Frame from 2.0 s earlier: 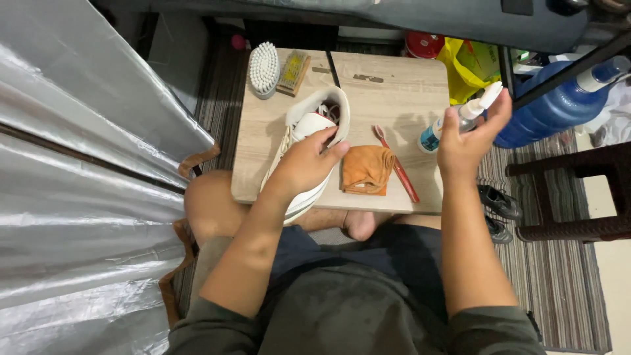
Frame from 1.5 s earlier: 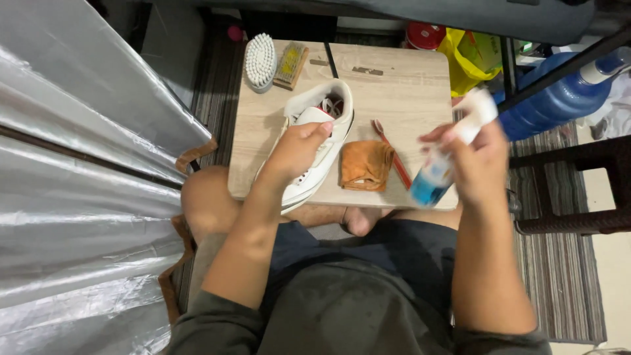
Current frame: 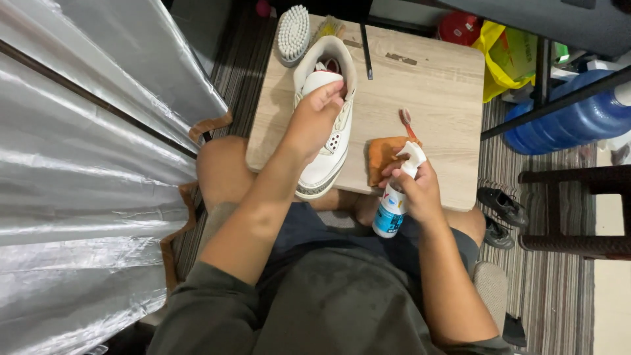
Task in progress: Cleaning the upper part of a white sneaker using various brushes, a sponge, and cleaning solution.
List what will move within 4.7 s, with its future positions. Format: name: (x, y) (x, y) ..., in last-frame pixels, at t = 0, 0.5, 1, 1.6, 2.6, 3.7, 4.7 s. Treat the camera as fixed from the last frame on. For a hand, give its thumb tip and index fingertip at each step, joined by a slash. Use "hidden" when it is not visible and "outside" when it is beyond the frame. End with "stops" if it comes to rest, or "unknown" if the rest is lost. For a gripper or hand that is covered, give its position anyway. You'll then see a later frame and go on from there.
white sneaker: (325, 116) (324, 115) (319, 115) (314, 110) (327, 124) (332, 133) (328, 127)
spray bottle with blue label: (396, 193) (395, 192) (394, 192) (397, 211) (406, 202) (407, 207) (464, 169)
folded orange cloth: (385, 158) (385, 158) (385, 158) (385, 158) (385, 158) (381, 164) (447, 91)
left hand: (339, 100)/(340, 81) (312, 131)/(306, 104) (338, 197)/(299, 136) (302, 182)/(263, 131) (281, 155)/(269, 131) (348, 108)/(342, 135) (357, 121)/(347, 134)
right hand: (394, 171)/(397, 150) (394, 168)/(396, 151) (393, 168)/(398, 151) (376, 197)/(375, 178) (383, 190)/(386, 168) (381, 185)/(384, 167) (440, 142)/(449, 139)

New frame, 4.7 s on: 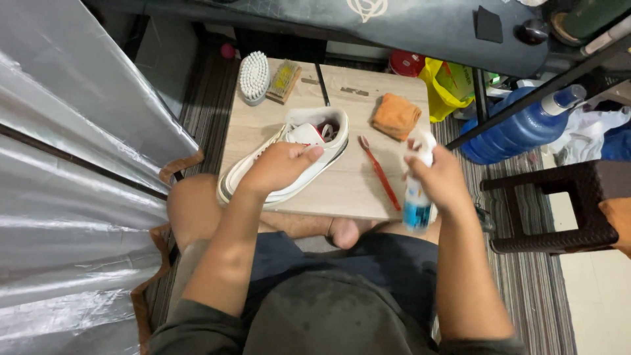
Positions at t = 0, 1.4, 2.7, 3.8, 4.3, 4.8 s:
white sneaker: (293, 158) (309, 164) (312, 161) (313, 157) (313, 156) (311, 160)
spray bottle with blue label: (419, 184) (383, 200) (363, 205) (423, 155) (433, 142) (435, 143)
left hand: (318, 151)/(311, 163) (318, 126)/(318, 143) (328, 121)/(333, 134) (330, 114)/(335, 135) (330, 116)/(334, 140) (329, 121)/(333, 147)
right hand: (395, 162)/(403, 159) (375, 192)/(390, 165) (354, 186)/(350, 167) (427, 134)/(445, 112) (435, 134)/(467, 116) (380, 186)/(384, 167)

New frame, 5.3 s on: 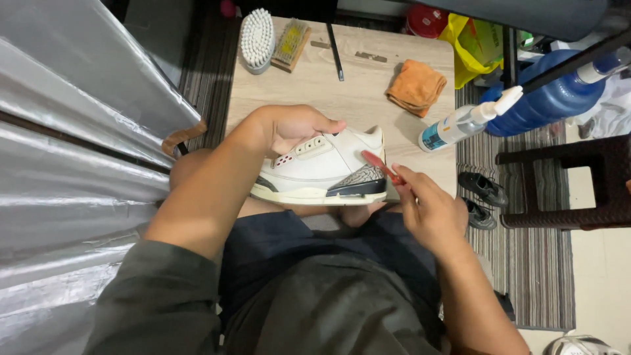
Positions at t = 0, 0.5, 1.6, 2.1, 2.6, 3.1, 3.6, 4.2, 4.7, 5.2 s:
red toothbrush: (391, 175) (407, 162) (389, 180) (395, 170) (401, 164) (404, 158) (401, 160) (407, 159) stops
right hand: (397, 185)/(393, 169) (413, 173)/(406, 172) (400, 181)/(386, 183) (405, 174)/(393, 174) (412, 170)/(399, 169) (415, 166)/(401, 164) (413, 166)/(400, 164) (420, 161)/(406, 162) (416, 166)/(405, 164) (418, 160)/(406, 159)

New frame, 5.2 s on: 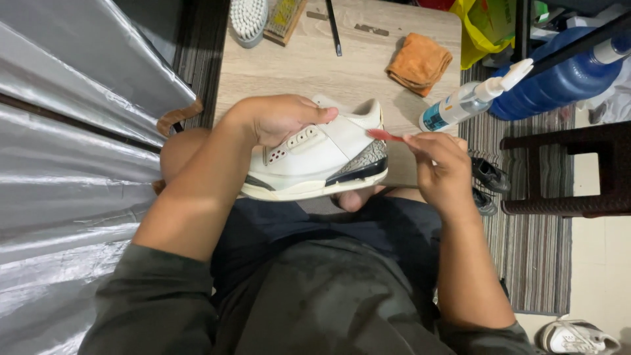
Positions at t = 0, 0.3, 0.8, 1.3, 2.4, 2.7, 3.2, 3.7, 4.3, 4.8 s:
red toothbrush: (400, 139) (397, 149) (406, 144) (399, 147) (391, 155) (390, 146) (387, 150) (383, 159) (386, 159) (390, 160)
right hand: (416, 144)/(403, 143) (415, 152)/(401, 152) (450, 136)/(414, 141) (444, 143)/(407, 141) (413, 148)/(393, 150) (412, 145)/(390, 141) (409, 151)/(389, 148) (403, 158)/(385, 156) (407, 161)/(386, 158) (414, 164)/(393, 157)

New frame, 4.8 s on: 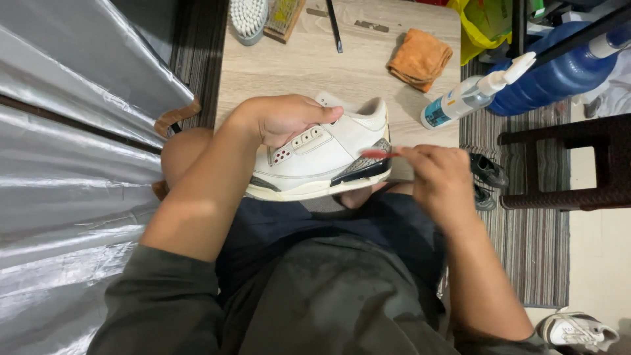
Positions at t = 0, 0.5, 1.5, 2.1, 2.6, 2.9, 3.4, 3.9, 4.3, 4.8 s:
red toothbrush: (394, 155) (394, 155) (394, 152) (404, 144) (399, 150) (380, 158) (388, 159) (401, 156) (383, 163) (376, 161)
right hand: (418, 158)/(397, 152) (413, 157)/(397, 151) (415, 159)/(398, 152) (424, 152)/(407, 143) (420, 156)/(403, 146) (402, 165)/(385, 155) (405, 165)/(390, 156) (408, 162)/(401, 148) (400, 173)/(386, 156) (393, 170)/(381, 155)

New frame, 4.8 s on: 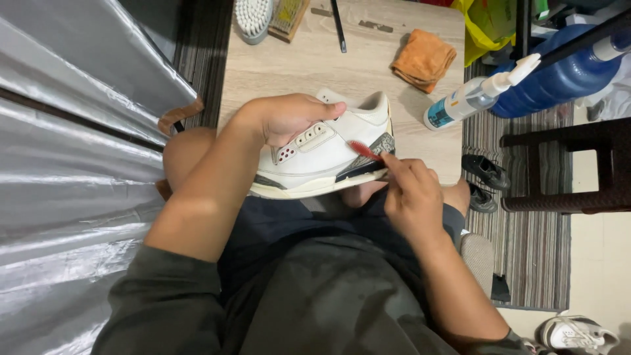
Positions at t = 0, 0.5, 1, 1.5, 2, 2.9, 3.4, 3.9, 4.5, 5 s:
spray bottle with blue label: (473, 97) (473, 97) (473, 97) (476, 95) (424, 188) (392, 200) (390, 199) (469, 114) (476, 86) (476, 86)
red toothbrush: (380, 160) (413, 141) (414, 144) (416, 154) (416, 154) (416, 154) (416, 154) (416, 154) (416, 154) (425, 136)
left hand: (343, 108)/(345, 128) (331, 89)/(336, 114) (326, 86)/(332, 113) (338, 98)/(344, 120) (342, 93)/(347, 126) (345, 96)/(348, 123) (345, 97)/(349, 123) (340, 91)/(349, 125) (338, 88)/(348, 123) (341, 86)/(349, 122)
right hand: (395, 170)/(384, 155) (424, 151)/(419, 135) (409, 152)/(401, 133) (469, 83)/(540, 58) (426, 161)/(428, 127) (380, 167)/(370, 153) (374, 166)/(366, 156) (499, 79)/(511, 56) (527, 106)/(549, 97) (429, 140)/(430, 132)

